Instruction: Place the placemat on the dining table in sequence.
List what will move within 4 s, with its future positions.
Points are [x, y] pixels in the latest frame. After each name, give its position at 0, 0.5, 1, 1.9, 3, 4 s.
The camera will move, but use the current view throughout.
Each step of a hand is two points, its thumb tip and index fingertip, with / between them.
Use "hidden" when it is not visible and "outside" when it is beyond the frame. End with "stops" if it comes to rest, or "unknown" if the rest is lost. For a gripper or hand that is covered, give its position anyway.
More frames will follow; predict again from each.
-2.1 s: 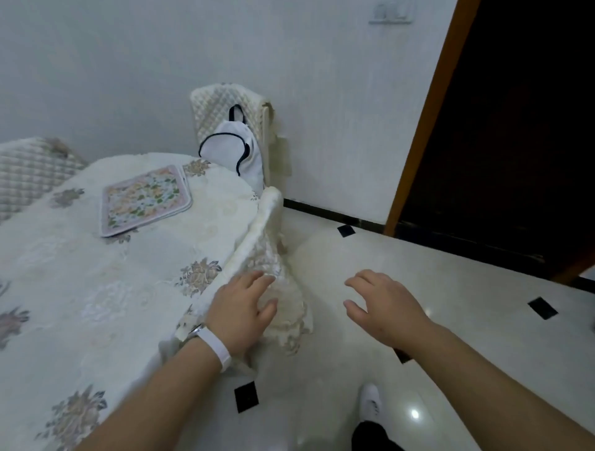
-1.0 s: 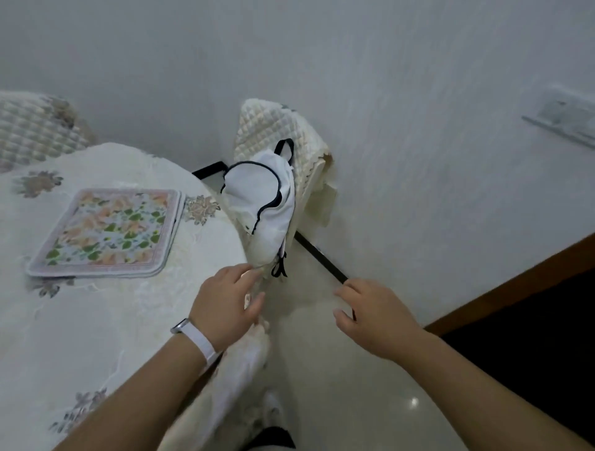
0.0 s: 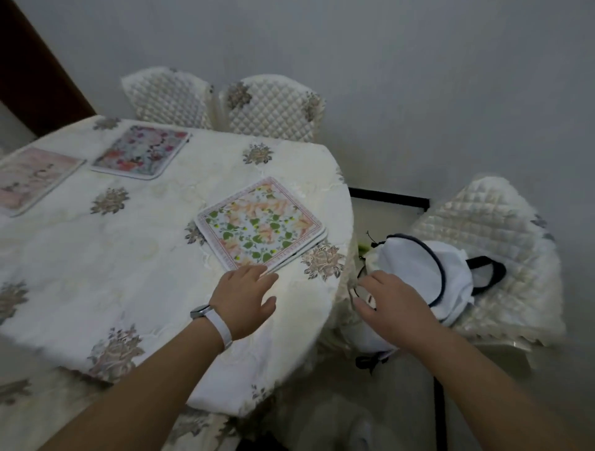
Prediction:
pink-bordered placemat with peach flowers and green leaves: [259, 226] [259, 226] [261, 228] [266, 234] [178, 309] [161, 323]
left hand: [272, 301]/[269, 285] [263, 289]/[255, 274] [241, 259]/[227, 256] [229, 253]/[228, 247] [126, 377]/[121, 364] [128, 392]/[122, 378]
right hand: [355, 297]/[360, 293] [346, 261]/[341, 250] [314, 226]/[316, 220] [309, 214]/[307, 213] [224, 269]/[219, 268] [198, 270]/[198, 271]

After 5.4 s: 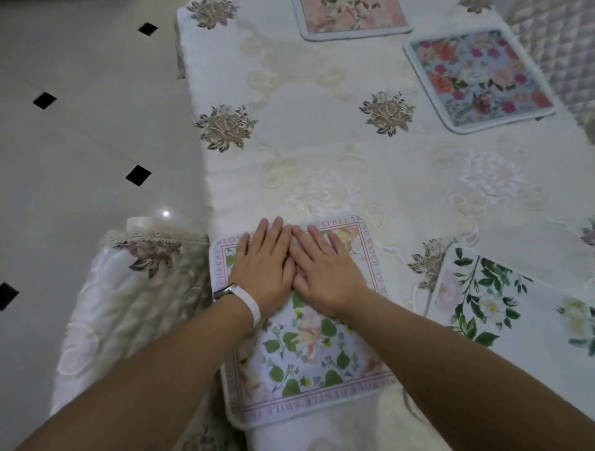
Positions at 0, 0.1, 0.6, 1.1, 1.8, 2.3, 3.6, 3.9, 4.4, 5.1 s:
pink-bordered placemat with peach flowers and green leaves: [302, 314] [303, 312] [309, 312] [300, 310] [301, 302] [299, 308] [300, 298] stops
white floral placemat printed with Beautiful: [530, 330] [530, 330] [530, 330] [530, 330] [530, 330] [530, 330] [481, 348] [476, 346] [492, 367] [506, 397]
left hand: [292, 254]/[286, 222] [288, 245]/[281, 213] [277, 243]/[254, 213] [308, 335]/[293, 292] [313, 331]/[298, 289] [299, 344]/[289, 296] [452, 335]/[436, 311] [459, 323]/[436, 302] [464, 357]/[464, 363] outside
right hand: [293, 270]/[290, 237] [291, 261]/[286, 226] [337, 240]/[347, 208] [327, 337]/[331, 294] [325, 338]/[335, 294] [350, 329]/[376, 293] [585, 435]/outside outside outside outside

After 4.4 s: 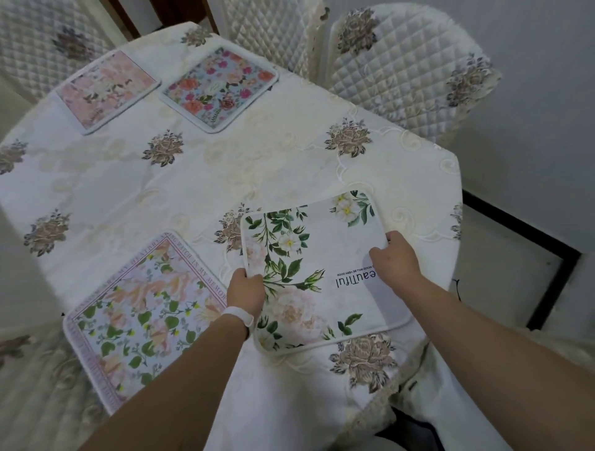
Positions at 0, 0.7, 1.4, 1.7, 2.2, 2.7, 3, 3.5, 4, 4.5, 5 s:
white floral placemat printed with Beautiful: [321, 270] [340, 285] [340, 285] [339, 280] [333, 277] [335, 289] [327, 296] [316, 320] [335, 291] [355, 271] [336, 300]
left hand: [257, 279]/[259, 282] [293, 333]/[289, 335] [325, 292]/[309, 265] [318, 260]/[306, 232] [304, 243]/[289, 220] [295, 271]/[276, 242] [298, 303]/[279, 269] [313, 375]/[321, 332] [361, 298]/[367, 267] [394, 233]/[397, 205] [313, 266]/[308, 236]
right hand: [378, 249]/[379, 245] [383, 232]/[375, 221] [325, 280]/[323, 253] [313, 250]/[310, 223] [297, 230]/[296, 204] [342, 248]/[350, 219] [354, 290]/[368, 258] [319, 359]/[328, 324] [366, 292]/[375, 264] [418, 237]/[422, 217] [387, 302]/[399, 276]

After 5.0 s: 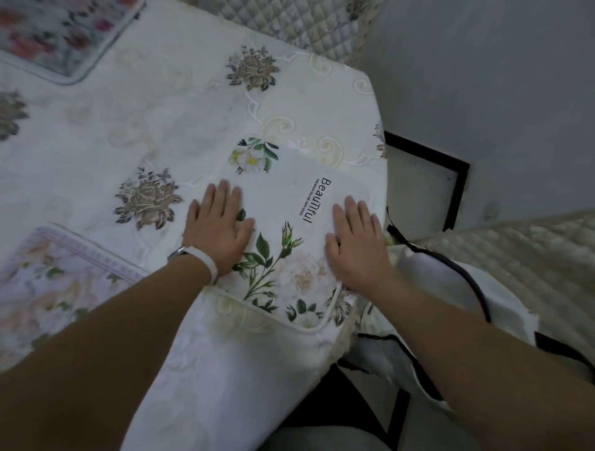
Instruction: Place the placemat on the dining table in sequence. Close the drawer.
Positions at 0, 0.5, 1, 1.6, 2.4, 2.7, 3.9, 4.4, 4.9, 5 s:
white floral placemat printed with Beautiful: [282, 231] [219, 437] [219, 437] [219, 437] hidden hidden hidden hidden hidden hidden
left hand: [249, 219]/[235, 187] [241, 351]/[243, 308] [80, 397]/[68, 339] outside unknown
right hand: [334, 233]/[339, 205] [294, 360]/[290, 324] [205, 386]/[216, 343] outside unknown

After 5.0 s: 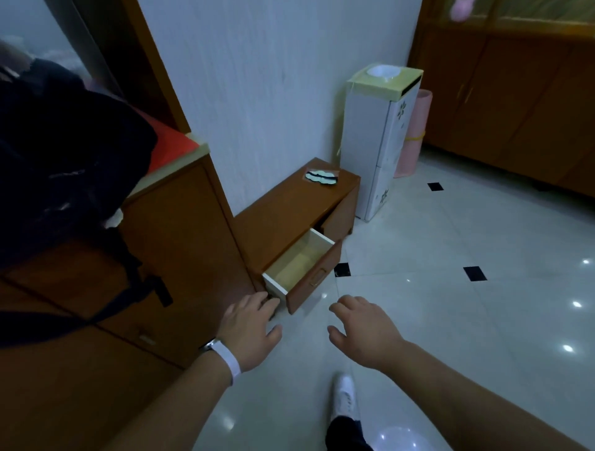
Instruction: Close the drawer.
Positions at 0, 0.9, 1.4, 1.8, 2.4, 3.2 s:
wooden drawer with white sides: [304, 268] [304, 268] [304, 268] [306, 267] [297, 258] [294, 253]
left hand: [281, 324]/[279, 299] [299, 253]/[298, 241] [293, 264]/[290, 250] [295, 259]/[286, 242] stops
right hand: [328, 327]/[330, 310] [318, 268]/[319, 260] [307, 283]/[309, 270] [301, 284]/[313, 263] [288, 271]/[301, 252] [280, 263]/[295, 244]

